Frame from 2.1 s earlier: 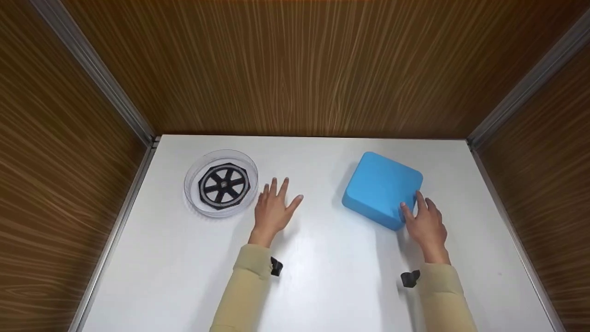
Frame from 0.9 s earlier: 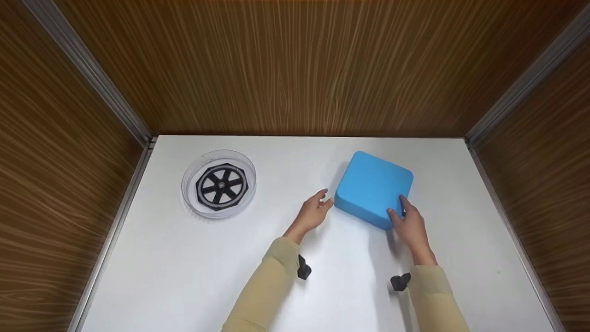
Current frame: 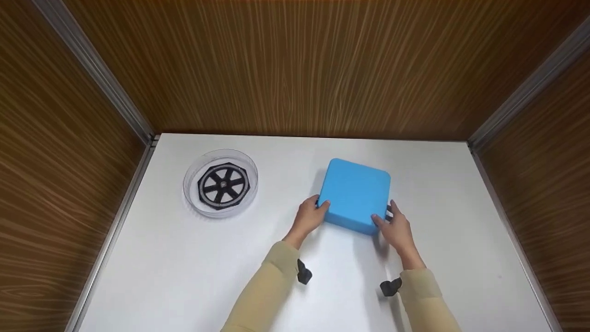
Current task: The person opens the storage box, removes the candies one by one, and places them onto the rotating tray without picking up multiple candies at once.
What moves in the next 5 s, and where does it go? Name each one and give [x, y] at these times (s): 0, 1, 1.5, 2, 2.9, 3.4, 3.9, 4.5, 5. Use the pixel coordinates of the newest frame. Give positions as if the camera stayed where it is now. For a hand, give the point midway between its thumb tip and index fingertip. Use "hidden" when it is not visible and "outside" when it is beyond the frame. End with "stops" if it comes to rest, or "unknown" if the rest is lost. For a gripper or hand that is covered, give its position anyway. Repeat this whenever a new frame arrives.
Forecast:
blue square storage box: [354, 201] [330, 213] [327, 220] [327, 221] [331, 225] stops
blue square lid: [355, 193] [331, 205] [328, 212] [328, 213] [332, 218] stops
left hand: [330, 196] [309, 215] [302, 222] [309, 226] [310, 231] stops
right hand: [387, 204] [366, 212] [363, 216] [363, 215] [367, 220] [340, 198] [312, 188] [306, 184] [306, 185]

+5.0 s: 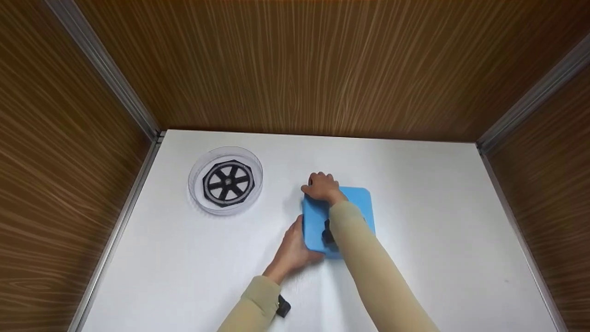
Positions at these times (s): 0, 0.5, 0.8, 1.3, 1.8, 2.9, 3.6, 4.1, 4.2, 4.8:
left hand: [319, 230] [318, 231] [318, 231] [318, 231] [319, 231] [313, 229] [304, 216] stops
right hand: [311, 184] [311, 184] [310, 186] [310, 184] [311, 185] [310, 176] [348, 188] [374, 211] [374, 213] [371, 217]

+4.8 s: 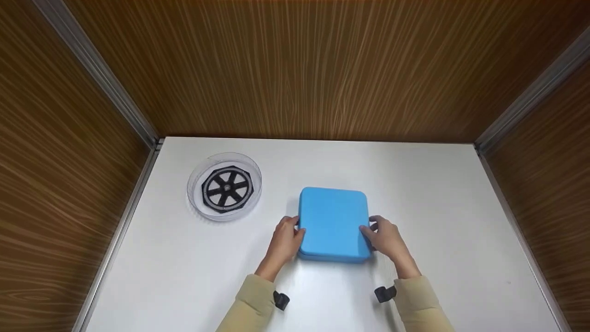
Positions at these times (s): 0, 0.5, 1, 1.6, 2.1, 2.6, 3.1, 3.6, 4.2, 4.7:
blue square lid: [335, 222] [335, 223] [335, 222] [335, 220] [351, 220] [377, 222] [397, 224] [405, 226] [408, 231] [408, 231]
left hand: [306, 220] [307, 219] [307, 218] [309, 216] [324, 216] [351, 221] [376, 227] [385, 231] [388, 234] [389, 227]
right hand: [370, 221] [371, 221] [370, 220] [372, 218] [386, 217] [411, 217] [431, 220] [439, 223] [440, 229] [439, 231]

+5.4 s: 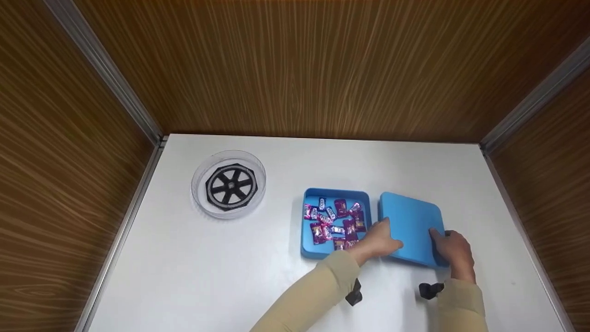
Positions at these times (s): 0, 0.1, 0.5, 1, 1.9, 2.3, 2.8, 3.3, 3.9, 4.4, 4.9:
blue square storage box: [337, 225] [337, 225] [337, 225] [337, 225] [337, 225] [337, 225] [337, 225] [337, 224] [321, 218] [314, 214] [313, 214]
left hand: [399, 227] [399, 228] [400, 230] [400, 230] [351, 217] [312, 211] [305, 216] [309, 220] [292, 214] [284, 212] [296, 204]
right hand: [445, 229] [446, 230] [447, 231] [448, 231] [414, 207] [386, 212] [379, 216] [378, 216] [360, 207] [351, 202] [351, 202]

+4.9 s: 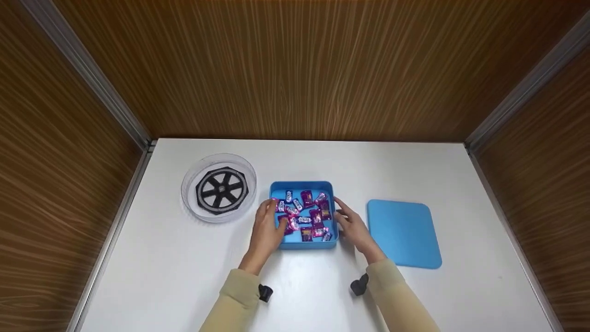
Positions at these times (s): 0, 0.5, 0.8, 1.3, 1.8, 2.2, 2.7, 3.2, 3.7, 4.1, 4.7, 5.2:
dark purple wrapped candy: [285, 224] hidden hidden hidden hidden [291, 216] [269, 207] [231, 198] stops
left hand: [286, 206] [303, 217] [295, 221] [292, 218] [293, 216] [296, 215] [270, 206] [237, 195] [231, 190] [248, 190] [297, 213] [305, 222]

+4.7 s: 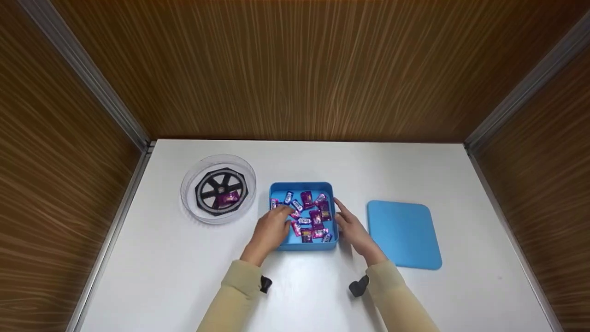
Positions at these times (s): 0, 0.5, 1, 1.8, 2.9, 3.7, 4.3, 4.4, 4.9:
small pink wrapped candy: [297, 229] hidden hidden hidden [292, 213] [230, 194] [210, 193] [210, 192] hidden
left hand: [297, 214] [305, 224] [306, 226] [303, 225] [298, 212] [234, 192] [219, 194] [221, 193] [238, 191]

